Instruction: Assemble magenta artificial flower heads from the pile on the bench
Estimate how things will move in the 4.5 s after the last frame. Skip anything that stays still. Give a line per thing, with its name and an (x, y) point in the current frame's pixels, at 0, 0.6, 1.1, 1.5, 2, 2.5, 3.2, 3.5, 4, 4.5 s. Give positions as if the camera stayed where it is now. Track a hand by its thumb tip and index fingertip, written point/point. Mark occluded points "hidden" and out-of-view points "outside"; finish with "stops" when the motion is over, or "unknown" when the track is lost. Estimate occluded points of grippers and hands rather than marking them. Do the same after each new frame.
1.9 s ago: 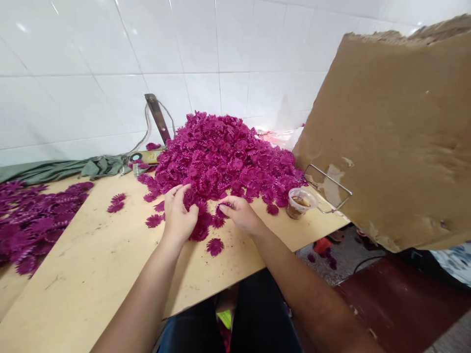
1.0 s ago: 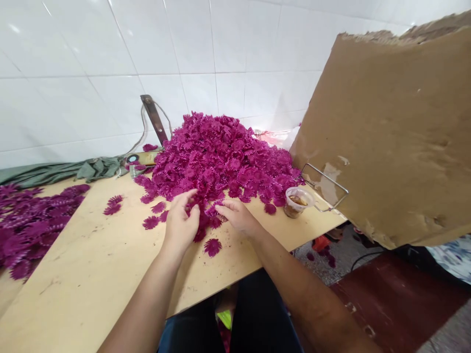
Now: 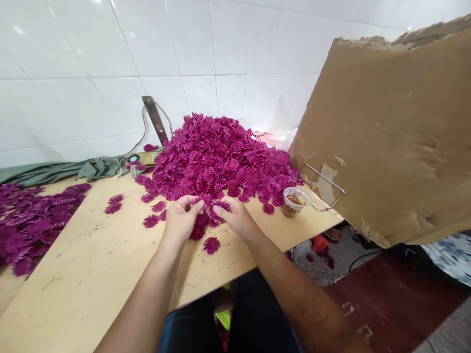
magenta layered flower head: (208, 206) (216, 206) (215, 208) (219, 212) (215, 209) (196, 217) (199, 216) (191, 217) (192, 220) (191, 222)
left hand: (206, 202)/(201, 203) (223, 210)/(221, 201) (222, 202)/(218, 206) (191, 196)/(186, 187) (222, 207)/(218, 202) (200, 213)/(195, 213) (209, 214)/(204, 218) (198, 214)/(192, 223) (197, 220)/(194, 221) (189, 209)/(196, 222)
right hand: (212, 207)/(216, 209) (220, 196)/(225, 211) (212, 204)/(223, 216) (217, 212)/(215, 212) (218, 198)/(213, 208) (232, 186)/(227, 181) (201, 206)/(200, 209) (223, 176)/(219, 180) (220, 183)/(219, 184) (192, 223)/(190, 219)

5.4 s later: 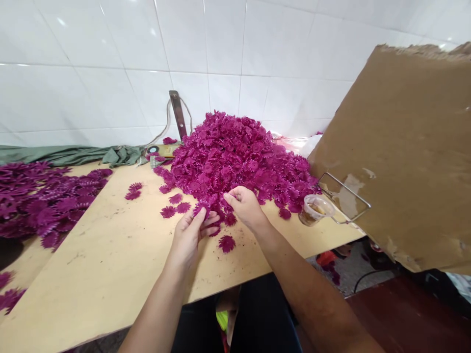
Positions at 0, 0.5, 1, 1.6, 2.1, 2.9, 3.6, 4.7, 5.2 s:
magenta layered flower head: (206, 210) (216, 210) (229, 207) (230, 208) (225, 206) (218, 208) (239, 202) (217, 210) (215, 210)
left hand: (210, 210)/(206, 211) (224, 209)/(217, 209) (184, 187)/(178, 194) (203, 195)/(194, 192) (194, 193)/(184, 185) (223, 199)/(208, 214) (204, 194)/(203, 190) (225, 212)/(221, 207) (222, 202)/(210, 215)
right hand: (223, 195)/(229, 199) (218, 199)/(222, 200) (226, 209)/(231, 204) (228, 211)/(225, 200) (226, 205)/(227, 207) (219, 205)/(218, 202) (234, 194)/(234, 196) (213, 215)/(214, 203) (212, 215)/(212, 205)

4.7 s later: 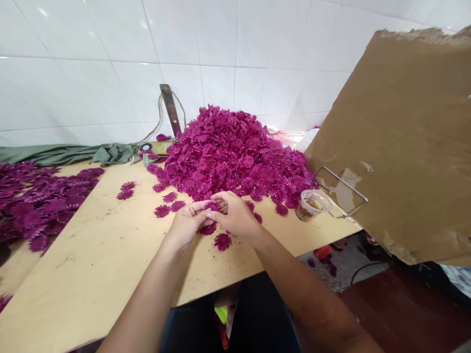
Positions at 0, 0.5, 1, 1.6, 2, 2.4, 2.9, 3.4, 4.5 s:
left hand: (219, 210)/(215, 205) (216, 200)/(204, 213) (216, 206)/(206, 214) (216, 208)/(211, 208) (205, 197)/(198, 216) (216, 207)/(208, 213) (216, 202)/(207, 217) (208, 204)/(204, 223) (208, 205)/(202, 219)
right hand: (208, 213)/(209, 201) (207, 214)/(206, 203) (233, 183)/(234, 173) (213, 194)/(216, 200) (214, 198)/(216, 187) (213, 194)/(214, 196) (213, 203)/(213, 199) (229, 191)/(231, 193) (299, 219)/(306, 212)

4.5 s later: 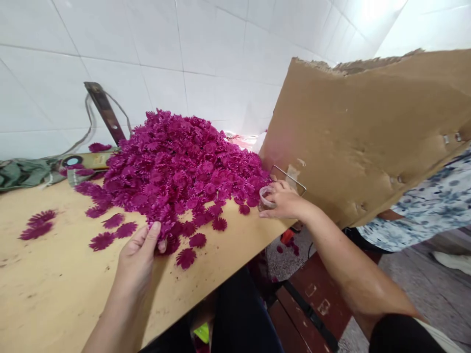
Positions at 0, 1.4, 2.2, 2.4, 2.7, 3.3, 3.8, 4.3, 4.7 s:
magenta layered flower head: (162, 222) (160, 236) (157, 235) (159, 237) (157, 236) (153, 237) (153, 241) (153, 234) (155, 235)
left hand: (162, 222)/(158, 239) (162, 234)/(155, 251) (152, 230)/(154, 248) (159, 232)/(155, 237) (158, 226)/(148, 249) (154, 237)/(146, 247) (147, 232)/(143, 257) (149, 234)/(145, 238) (155, 226)/(149, 250)
right hand: (259, 215)/(265, 207) (191, 193)/(186, 199) (191, 197)/(190, 201) (189, 197)/(188, 189) (147, 249)/(156, 238) (189, 188)/(189, 185) (137, 247)/(154, 240) (186, 198)/(182, 194) (144, 250)/(155, 238)

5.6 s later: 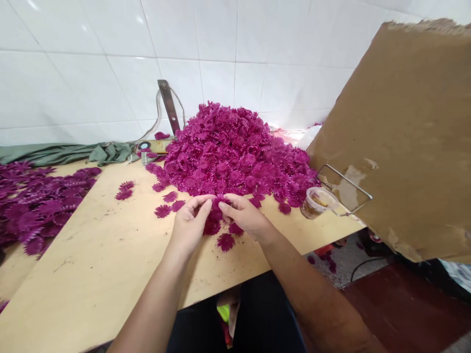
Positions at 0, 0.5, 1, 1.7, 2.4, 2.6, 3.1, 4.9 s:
large dark magenta petal disc: hidden hidden hidden hidden (52, 195) (168, 196) (213, 197) hidden
left hand: (218, 200)/(215, 198) (225, 205)/(220, 202) (148, 188)/(145, 173) (76, 211)/(68, 211) (70, 194)/(68, 187) (172, 193)/(169, 186) (208, 192)/(207, 193) unknown
right hand: (214, 203)/(219, 210) (216, 196)/(224, 216) (242, 190)/(237, 177) (236, 201)/(233, 201) (216, 205)/(213, 206) (183, 201)/(186, 197) (216, 198)/(214, 200) (316, 200)/(313, 198)

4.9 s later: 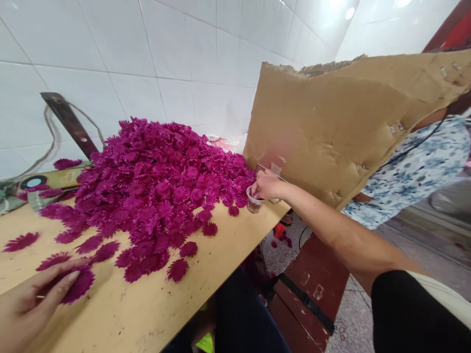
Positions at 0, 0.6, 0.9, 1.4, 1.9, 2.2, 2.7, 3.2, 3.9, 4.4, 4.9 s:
magenta layered flower head: hidden (181, 204) (163, 211) (154, 216) (165, 215) (162, 211) (171, 209) (154, 219) (161, 220) (152, 218) (165, 212)
right hand: (255, 197)/(253, 195) (177, 201)/(185, 210) (164, 204)/(174, 216) (150, 220)/(155, 220) (162, 211)/(165, 217) (159, 205)/(163, 216) (167, 207)/(175, 220) (154, 226)/(160, 229) (159, 215)/(167, 223) (148, 227)/(154, 226) (162, 211)/(160, 212)

